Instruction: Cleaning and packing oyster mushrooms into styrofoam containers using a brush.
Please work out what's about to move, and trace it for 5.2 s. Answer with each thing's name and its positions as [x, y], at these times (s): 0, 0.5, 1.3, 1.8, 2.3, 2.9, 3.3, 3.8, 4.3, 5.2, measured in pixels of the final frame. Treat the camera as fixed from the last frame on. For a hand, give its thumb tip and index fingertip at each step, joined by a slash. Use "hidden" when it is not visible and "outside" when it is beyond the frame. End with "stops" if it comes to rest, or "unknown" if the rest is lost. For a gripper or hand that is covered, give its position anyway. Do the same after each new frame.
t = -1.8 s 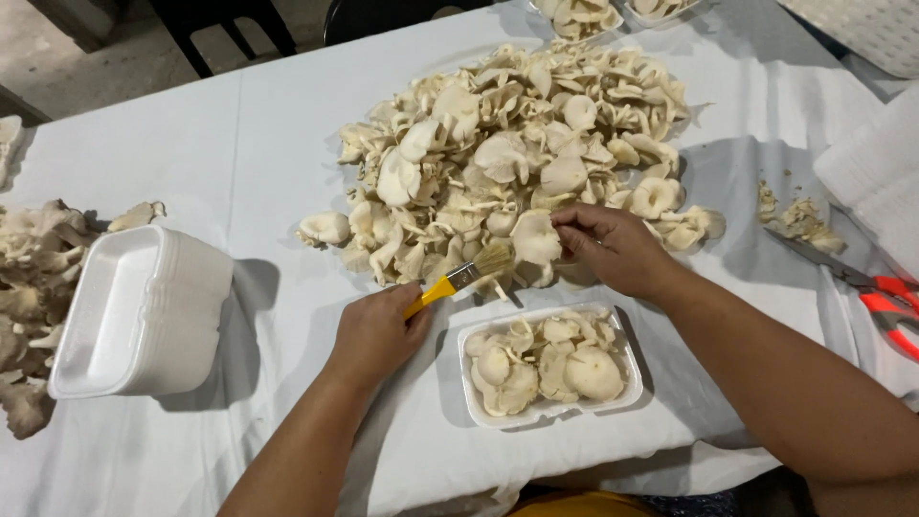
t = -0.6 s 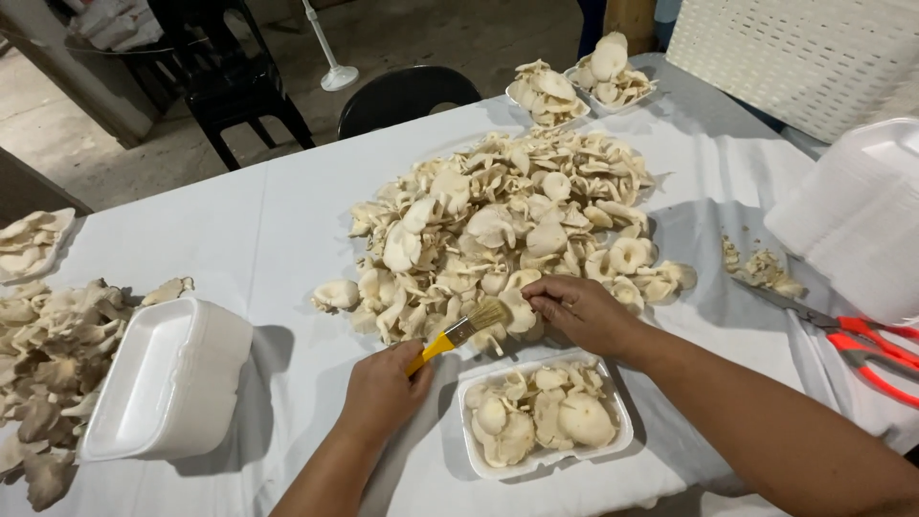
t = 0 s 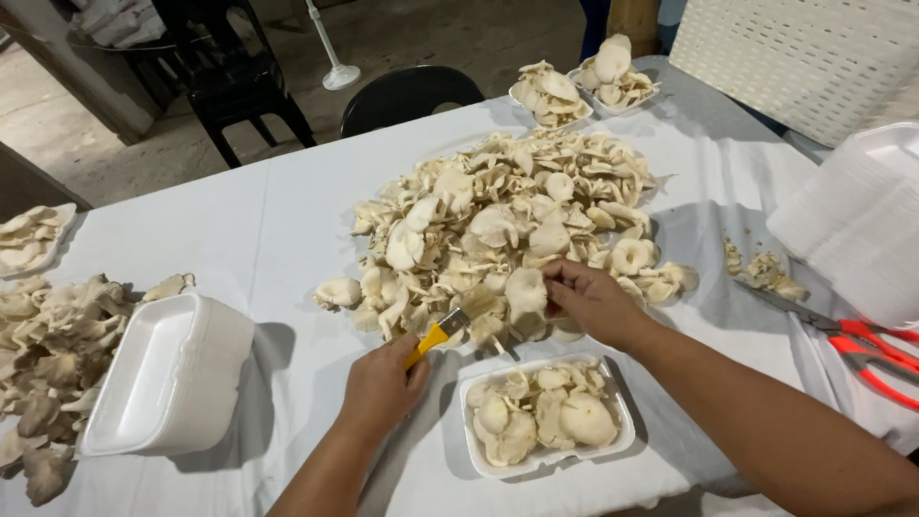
yellow-handled paintbrush: [445, 329] [464, 337] [440, 263] [467, 284] [490, 306] [480, 298] [485, 304] [487, 305] [461, 297] [485, 304]
cream oyster mushroom: [526, 290] [527, 290] [530, 248] [528, 267] [543, 274] [543, 252] [533, 266] [529, 271] [537, 261] [532, 272]
left hand: [422, 360]/[413, 366] [439, 365]/[428, 371] [444, 306]/[443, 311] [457, 324]/[451, 325] [467, 343]/[461, 344] [457, 337]/[452, 341] [461, 341]/[458, 342] [465, 343]/[460, 337] [442, 340]/[441, 338] [465, 346]/[457, 342]
right hand: [545, 286]/[533, 288] [551, 281]/[540, 284] [555, 256]/[546, 249] [553, 258]/[541, 253] [558, 252]/[542, 246] [575, 237]/[552, 246] [573, 236]/[540, 256] [568, 243]/[525, 257] [580, 236]/[538, 244] [569, 242]/[524, 253]

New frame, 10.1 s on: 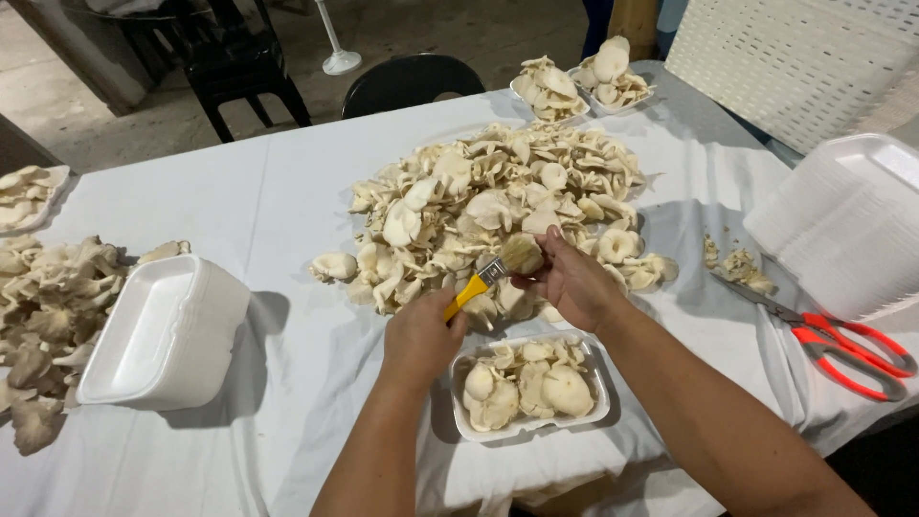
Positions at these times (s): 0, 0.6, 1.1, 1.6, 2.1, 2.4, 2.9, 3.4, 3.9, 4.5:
cream oyster mushroom: [524, 253] [539, 236] [532, 247] [533, 245] [542, 236] [532, 249] [535, 242] [533, 243] [526, 249] [532, 240]
right hand: [555, 230]/[519, 241] [573, 220]/[537, 224] [565, 224]/[526, 232] [567, 223]/[530, 229] [577, 219]/[538, 220] [560, 228]/[522, 234] [563, 222]/[530, 223] [561, 226]/[532, 230] [555, 230]/[523, 238] [560, 223]/[534, 230]

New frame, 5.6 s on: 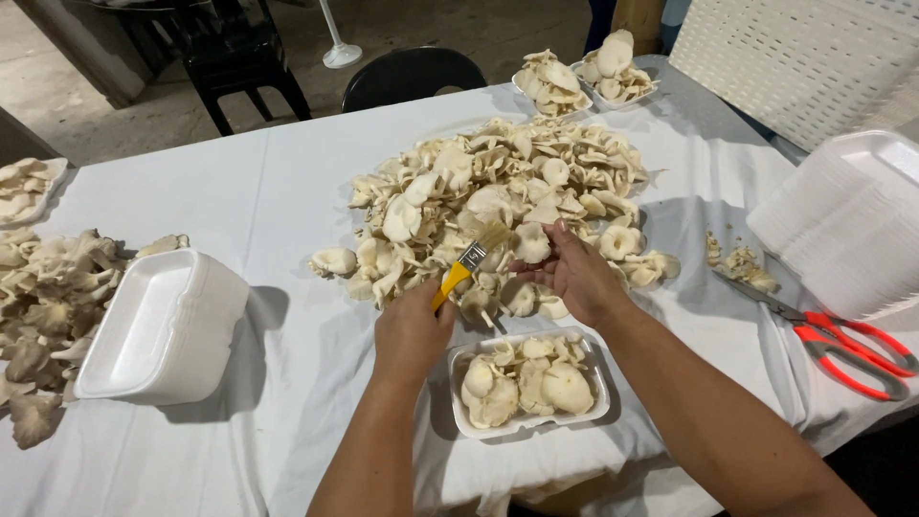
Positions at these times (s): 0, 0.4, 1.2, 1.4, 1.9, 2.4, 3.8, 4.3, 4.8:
yellow-handled paintbrush: [465, 264] [480, 274] [473, 269] [487, 276] [477, 272] [454, 266] [457, 266] [499, 290] [480, 274]
left hand: [446, 304]/[442, 307] [458, 309]/[455, 309] [452, 308]/[448, 304] [462, 310]/[456, 301] [459, 309]/[452, 301] [435, 307]/[433, 307] [436, 306]/[435, 309] [471, 321]/[466, 311] [458, 312]/[451, 302]

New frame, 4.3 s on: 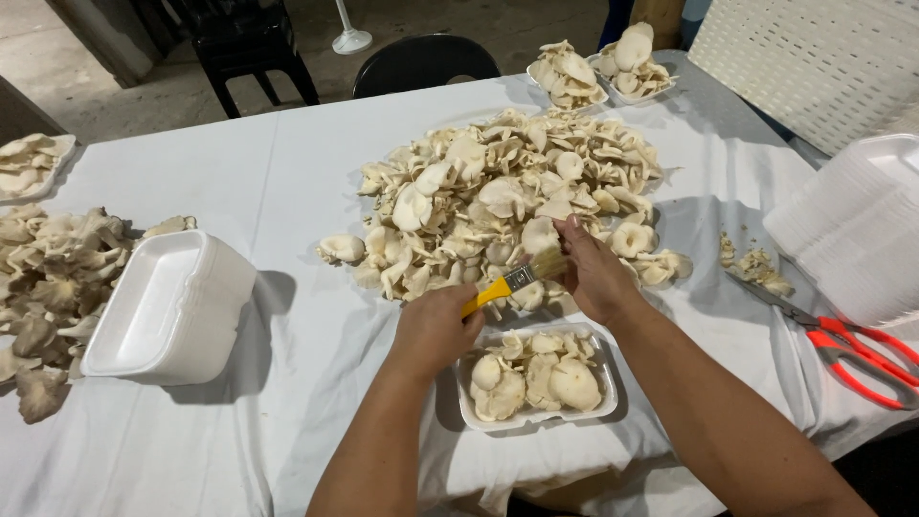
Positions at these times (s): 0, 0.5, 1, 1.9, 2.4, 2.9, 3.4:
yellow-handled paintbrush: [510, 283] [491, 266] [496, 270] [492, 266] [493, 266] [504, 274] [510, 288]
left hand: [480, 314]/[475, 303] [467, 303]/[460, 294] [471, 304]/[467, 296] [469, 302]/[464, 292] [468, 301]/[464, 302] [476, 307]/[470, 309] [480, 318]/[475, 324]

